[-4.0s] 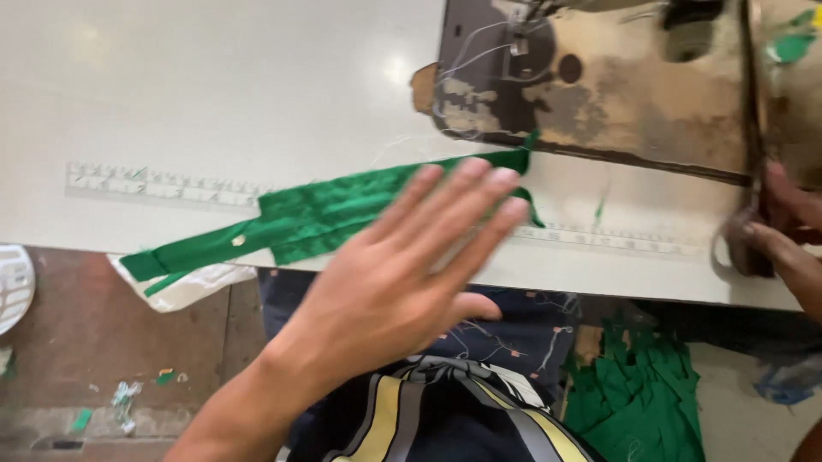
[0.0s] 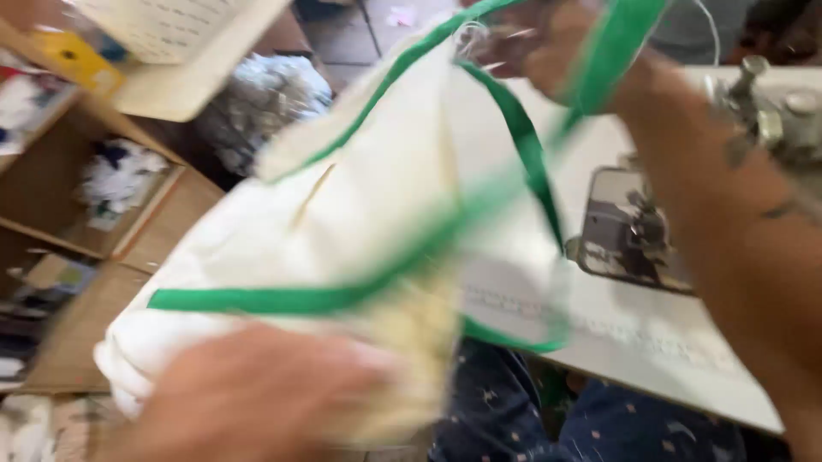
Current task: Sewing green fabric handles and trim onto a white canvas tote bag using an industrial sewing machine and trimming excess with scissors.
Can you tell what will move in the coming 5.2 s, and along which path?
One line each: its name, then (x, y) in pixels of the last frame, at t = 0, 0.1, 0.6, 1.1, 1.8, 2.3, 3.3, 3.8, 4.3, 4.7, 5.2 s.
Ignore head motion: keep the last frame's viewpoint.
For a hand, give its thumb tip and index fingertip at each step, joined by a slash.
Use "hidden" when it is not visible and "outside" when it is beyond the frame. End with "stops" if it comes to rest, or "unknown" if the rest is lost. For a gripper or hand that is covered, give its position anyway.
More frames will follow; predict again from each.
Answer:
white canvas tote bag with green handles: (315, 244) (368, 244) (430, 287) (466, 294) (441, 293) (447, 301) (438, 291) (405, 253) (422, 259) (420, 255) (416, 257)
large metal scissors: hidden hidden outside outside outside outside (620, 347) outside (579, 422) (566, 385) (595, 396)
left hand: (267, 403)/(321, 366) (426, 418)/(471, 359) (461, 235)/(453, 188) (471, 211)/(470, 207) (504, 277)/(485, 229) (500, 297)/(476, 252) (498, 275)/(472, 229) (452, 193)/(437, 161) (465, 221)/(455, 196) (458, 223)/(452, 195) (483, 224)/(450, 186)
right hand: (531, 50)/(499, 26) (594, 95)/(551, 65) (572, 353)/(581, 291) outside outside outside outside/(649, 382) outside outside/(590, 458) outside/(576, 410) outside/(617, 434)

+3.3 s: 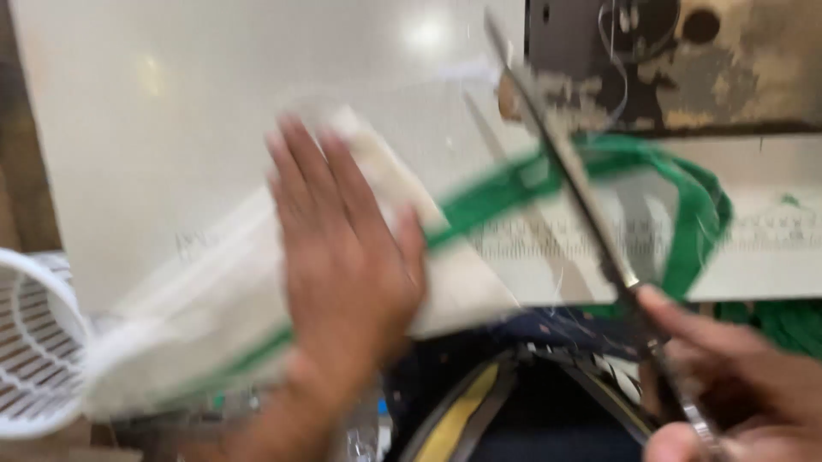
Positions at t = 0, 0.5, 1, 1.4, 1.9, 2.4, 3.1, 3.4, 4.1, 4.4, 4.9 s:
white canvas tote bag with green handles: (308, 282) (208, 220) (247, 236) (238, 226) (232, 227) (228, 213) (252, 227) (251, 240) (247, 222) (253, 232) (253, 249)
large metal scissors: (623, 276) (587, 339) (555, 355) (545, 341) (576, 326) (597, 330) (616, 334) (623, 332) (609, 342) (630, 330) (630, 336)
left hand: (404, 194)/(322, 129) (237, 36)/outside (299, 119)/(246, 47) (286, 121)/(240, 46) (342, 107)/(226, 15) outside (431, 219)/(407, 210) (489, 284)/(478, 287) (523, 308)/(515, 297) (404, 186)/(356, 111) (455, 258)/(372, 192)
right hand: (641, 457)/(651, 298) (673, 434)/(631, 358) (587, 448)/(558, 353) (571, 430)/(544, 327) (597, 402)/(596, 342) unknown

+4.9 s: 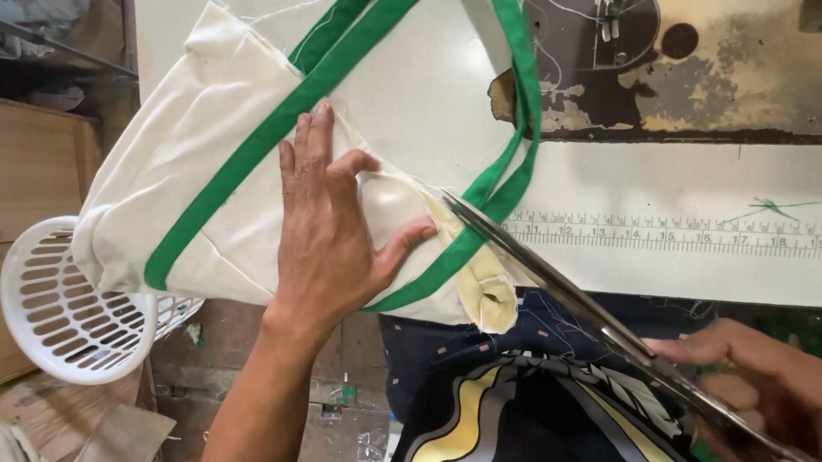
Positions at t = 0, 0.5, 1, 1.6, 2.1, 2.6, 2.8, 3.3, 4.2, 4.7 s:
white canvas tote bag with green handles: (276, 199) (261, 206) (255, 197) (263, 188) (234, 169) (260, 149) (236, 163) (231, 172) (229, 170) (303, 216)
large metal scissors: (629, 344) (643, 335) (661, 348) (576, 354) (675, 299) outside outside stops
left hand: (440, 228)/(376, 167) (433, 242)/(364, 184) (388, 231)/(365, 200) (382, 211)/(366, 202) (321, 123)/(294, 20) (382, 139)/(387, 146) (303, 118)/(319, 112) outside (428, 309)/(427, 300) (88, 39)/(96, 9)
right hand: (725, 377)/(656, 351) (696, 388)/(671, 340) (694, 375)/(662, 384) outside/(592, 353) unknown

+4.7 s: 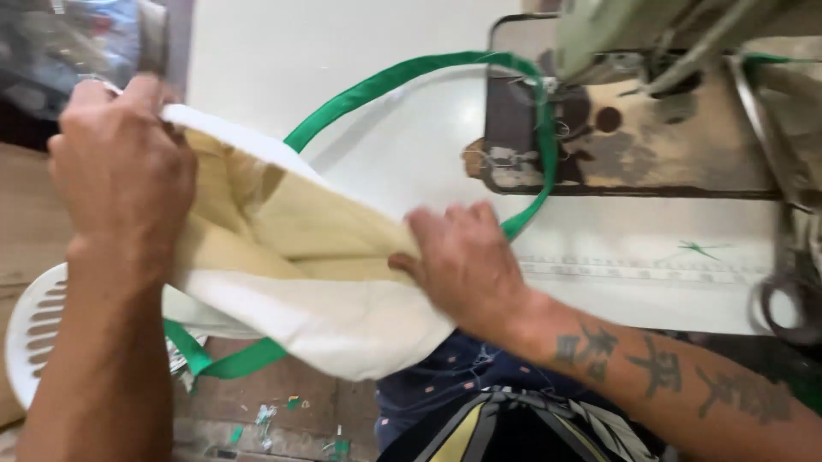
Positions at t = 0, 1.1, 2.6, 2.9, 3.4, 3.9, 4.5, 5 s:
white canvas tote bag with green handles: (302, 250) (379, 235) (387, 240) (389, 234) (403, 236) (404, 234) (407, 222) (406, 234)
left hand: (156, 118)/(164, 98) (489, 169)/(486, 88) (498, 237)/(492, 118) (492, 233)/(498, 119) (559, 154)/(558, 120) (521, 101)/(543, 134) (530, 134)/(516, 140) (540, 146)/(548, 115)
right hand: (388, 263)/(420, 240) (504, 296)/(507, 265) (505, 273)/(494, 195) (481, 334)/(531, 289) (546, 357)/(583, 348) (572, 370)/(597, 330) (571, 274)/(573, 240) (537, 260)/(527, 210)

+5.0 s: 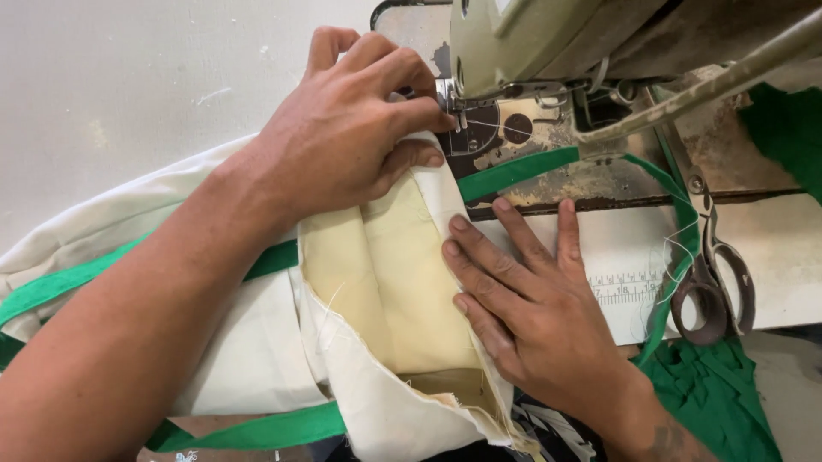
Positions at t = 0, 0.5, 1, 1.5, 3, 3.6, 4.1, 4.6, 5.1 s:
white canvas tote bag with green handles: (295, 295) (299, 280) (296, 282) (292, 285) (269, 231) (300, 241) (297, 228) stops
green fabric zipper strip: (787, 135) (787, 135) (787, 135) (787, 135) (787, 135) (787, 135) outside outside outside
left hand: (447, 164)/(451, 125) (427, 179)/(456, 152) (415, 151)/(435, 161) (400, 195)/(393, 180) (458, 192)/(433, 0) (477, 207)/(440, 99) (434, 382)/(466, 316) (805, 408)/(747, 349) (554, 262)/(538, 299)
right hand: (458, 298)/(441, 246) (448, 270)/(491, 218) (456, 284)/(483, 266) (451, 323)/(438, 295) (449, 246)/(456, 153) (486, 252)/(496, 158) outside (751, 398)/(739, 356) outside/(625, 342)

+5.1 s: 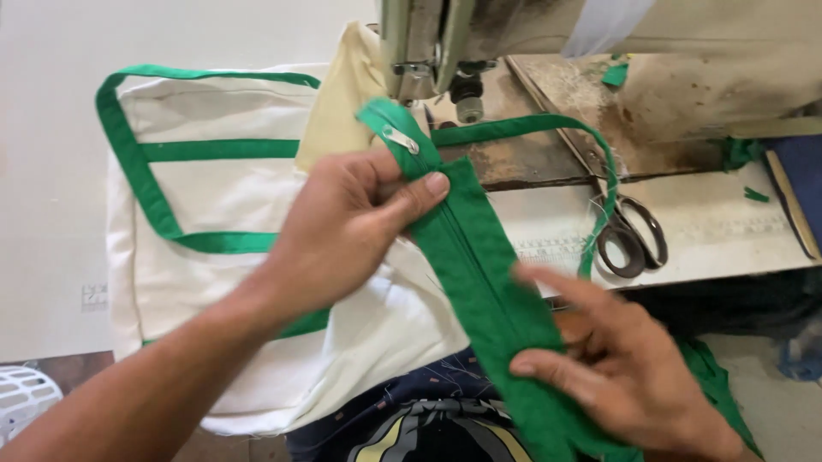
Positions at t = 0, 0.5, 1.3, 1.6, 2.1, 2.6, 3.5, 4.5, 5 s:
white canvas tote bag with green handles: (276, 244) (284, 254) (278, 223) (272, 222) (273, 228) (271, 224) (270, 221) (276, 221) (277, 224)
green fabric zipper strip: (488, 276) (395, 234) (409, 228) (409, 226) (409, 230) (410, 228) (406, 220) (409, 222) (406, 230)
small white printed label: hidden hidden hidden hidden hidden hidden (414, 132) (417, 112) (417, 112)
left hand: (441, 182)/(434, 210) (385, 135)/(349, 97) (402, 203)/(395, 148) (403, 202)/(399, 143) (408, 202)/(393, 147) (408, 203)/(400, 151) (405, 189)/(401, 142) (405, 198)/(407, 154) (402, 201)/(401, 157)
right hand: (519, 363)/(516, 261) (429, 224)/(389, 215) (435, 205)/(454, 204) (432, 207)/(448, 204) (424, 213)/(419, 149) (519, 135)/(534, 160) (426, 200)/(418, 139) (445, 116)/(446, 87) (465, 132)/(483, 104)

